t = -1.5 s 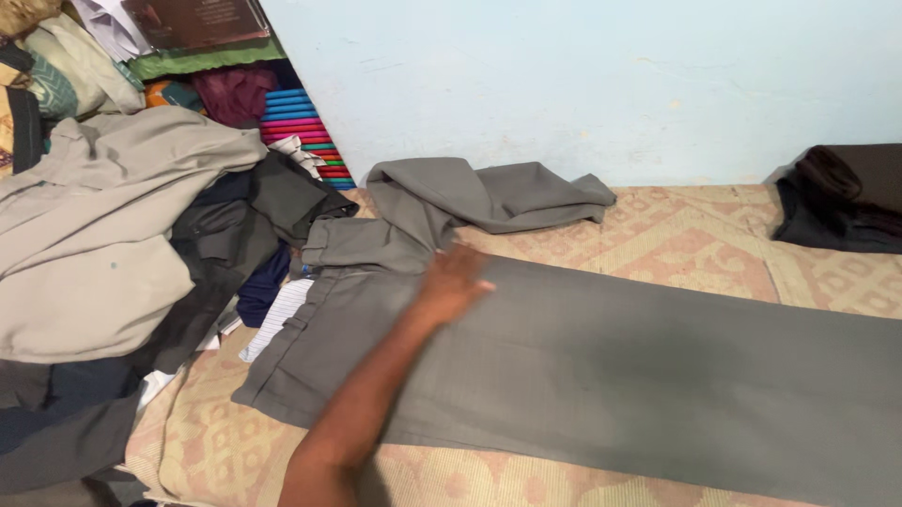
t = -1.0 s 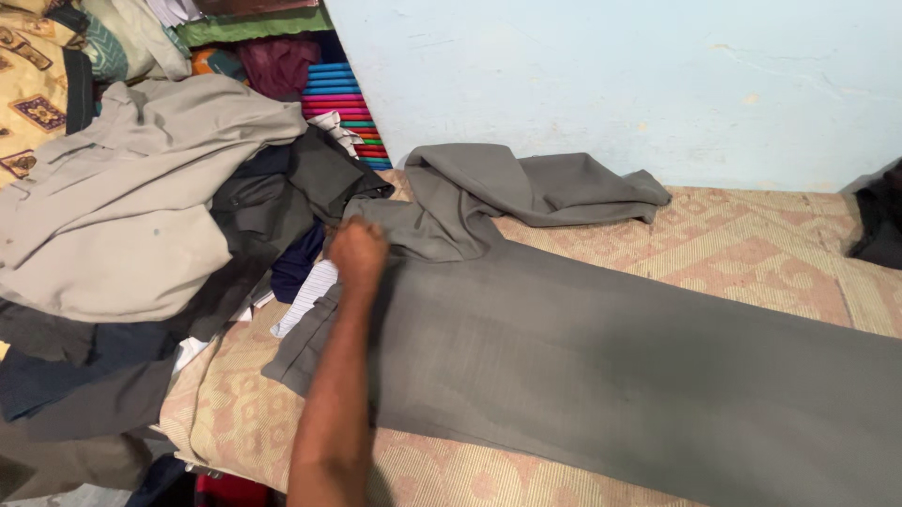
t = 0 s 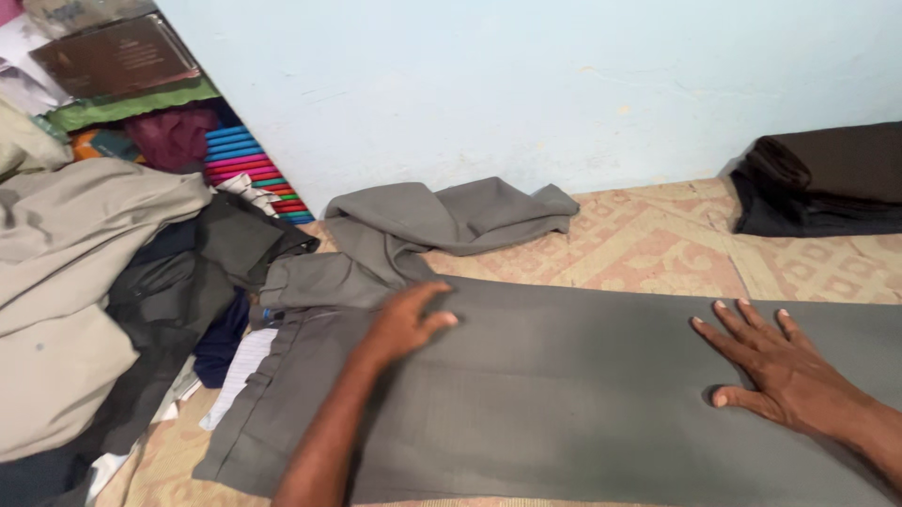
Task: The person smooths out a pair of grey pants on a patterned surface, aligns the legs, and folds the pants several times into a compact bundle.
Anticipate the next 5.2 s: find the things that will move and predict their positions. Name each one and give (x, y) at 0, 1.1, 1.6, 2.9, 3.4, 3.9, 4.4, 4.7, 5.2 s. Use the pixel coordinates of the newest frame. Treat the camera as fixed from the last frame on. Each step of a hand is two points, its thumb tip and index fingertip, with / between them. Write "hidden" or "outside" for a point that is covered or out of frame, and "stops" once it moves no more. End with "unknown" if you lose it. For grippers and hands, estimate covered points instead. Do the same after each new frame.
grey pants: (543, 383) (554, 373) (547, 370) (535, 378) (543, 380) (545, 381) (544, 381) (534, 384) (525, 370)
left hand: (446, 319)/(438, 287) (479, 316)/(467, 282) (470, 305)/(462, 289) (294, 310)/(292, 306) (474, 298)/(472, 279) (481, 248)/(486, 232) (505, 265)/(507, 258) (345, 277)/(334, 262) (322, 273)/(310, 261)
right hand: (708, 401)/(694, 321) (827, 389)/(893, 338) (763, 342)/(797, 287) (758, 340)/(786, 288) (683, 413)/(678, 337) (688, 413)/(683, 339) (691, 410)/(685, 335) (622, 355)/(624, 283) (722, 218)/(737, 213)

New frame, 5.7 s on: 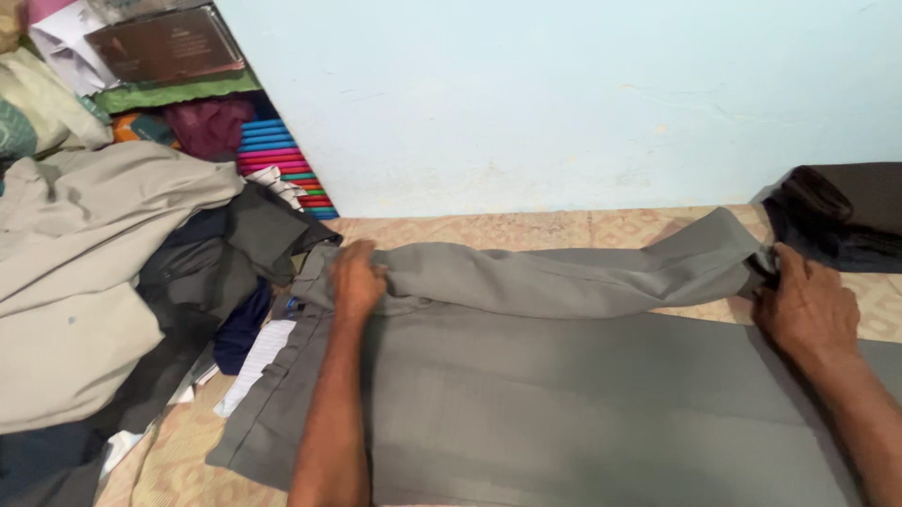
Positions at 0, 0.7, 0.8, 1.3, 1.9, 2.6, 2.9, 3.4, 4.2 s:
left hand: (384, 270)/(374, 244) (428, 264)/(422, 240) (421, 277)/(420, 268) (371, 282)/(341, 264) (382, 238)/(375, 235) (443, 310)/(447, 307) (465, 281)/(467, 267) (435, 315)/(435, 302) (448, 332)/(451, 324)
right hand: (766, 288)/(784, 261) (733, 278)/(764, 225) (693, 307)/(714, 247) (654, 352)/(658, 298) (652, 352)/(654, 297) (651, 355)/(654, 299) (652, 355)/(655, 299) (653, 354)/(655, 297) (585, 284)/(577, 262)

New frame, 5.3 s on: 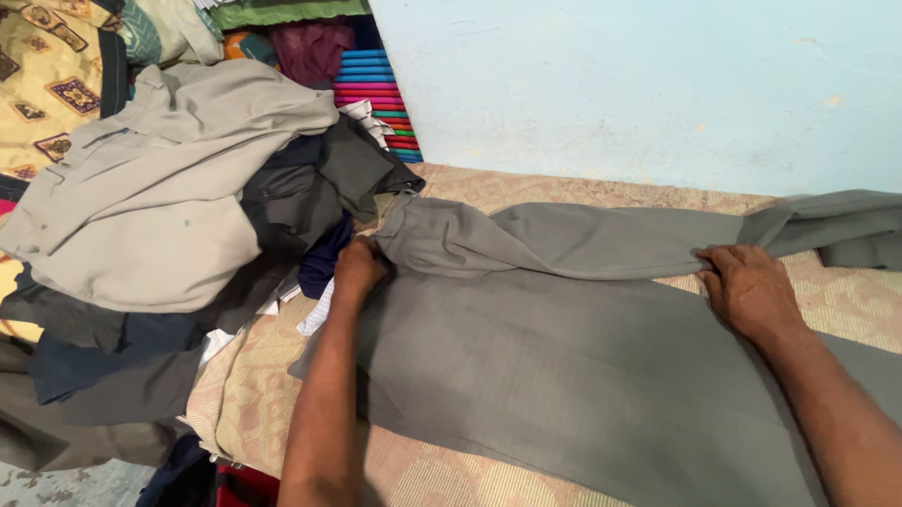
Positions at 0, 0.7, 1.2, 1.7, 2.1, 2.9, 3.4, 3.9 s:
grey pants: (599, 359) (599, 359) (605, 363) (614, 373) (618, 368) (625, 383) (636, 395) (639, 391)
left hand: (379, 260)/(370, 250) (397, 248)/(378, 223) (368, 242)/(358, 232) (431, 247)/(434, 226) (520, 244)/(522, 207) (564, 285)/(569, 263) (576, 301)/(569, 264) (580, 301)/(574, 266)
right hand: (702, 272)/(704, 252) (705, 267)/(701, 255) (757, 243)/(769, 245) (732, 253)/(748, 250) (561, 400)/(554, 320) (554, 387)/(564, 304) (583, 373)/(612, 296) outside

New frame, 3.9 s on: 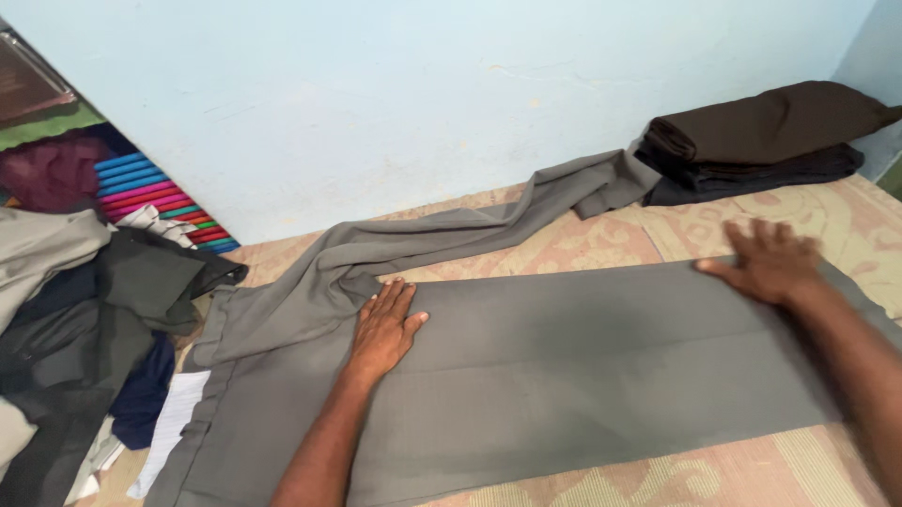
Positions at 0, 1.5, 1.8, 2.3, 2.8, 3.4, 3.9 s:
left hand: (423, 314)/(409, 285) (231, 388)/(187, 411) (204, 415)/(172, 458) (189, 418)/(158, 448) (366, 279)/(350, 262) (332, 273)/(319, 256) (279, 257)/(278, 253)
right hand: (694, 270)/(721, 224) (763, 235)/(776, 242) (763, 235)/(779, 240) (749, 228)/(756, 244) (784, 245)/(798, 226) (627, 186)/(649, 154) (800, 140)/(796, 143)

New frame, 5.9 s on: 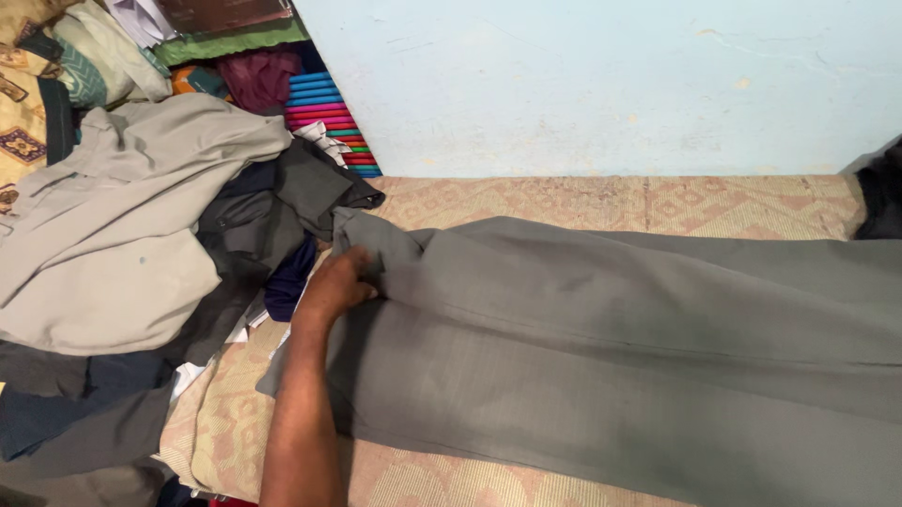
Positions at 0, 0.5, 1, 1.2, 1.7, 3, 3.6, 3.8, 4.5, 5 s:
grey pants: (585, 345) (593, 347) (620, 359) (627, 362) (640, 377) (642, 377) (647, 384) (653, 385) (638, 388) (648, 385)
left hand: (376, 298)/(374, 266) (350, 263)/(342, 243) (424, 351)/(413, 325) (558, 445)/(561, 406) (588, 440)/(597, 427) (638, 494)/(621, 476) (658, 483)/(647, 475) (667, 499)/(669, 476) (673, 501)/(663, 494) outside/(690, 504)

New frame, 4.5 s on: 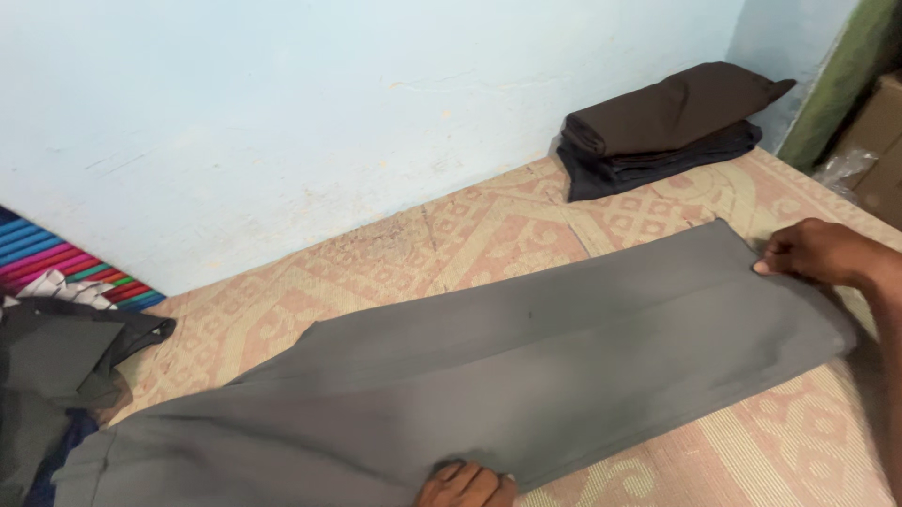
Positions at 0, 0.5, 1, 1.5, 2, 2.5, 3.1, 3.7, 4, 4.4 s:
grey pants: (465, 394) (462, 391) (451, 389) (428, 394) (422, 393) (427, 388) (426, 387) (425, 389) (423, 385) (418, 391)
left hand: (510, 483)/(503, 481) (515, 491)/(518, 478) outside/(515, 489) outside/(501, 481) (230, 400)/(212, 377) (79, 501)/outside outside (118, 425)/(119, 421) (289, 338)/(294, 319) (308, 353)/(304, 338)
right hand: (758, 269)/(777, 270) (686, 276)/(698, 237) (558, 394)/(527, 313) (445, 412)/(424, 361) outside outside outside outside outside outside

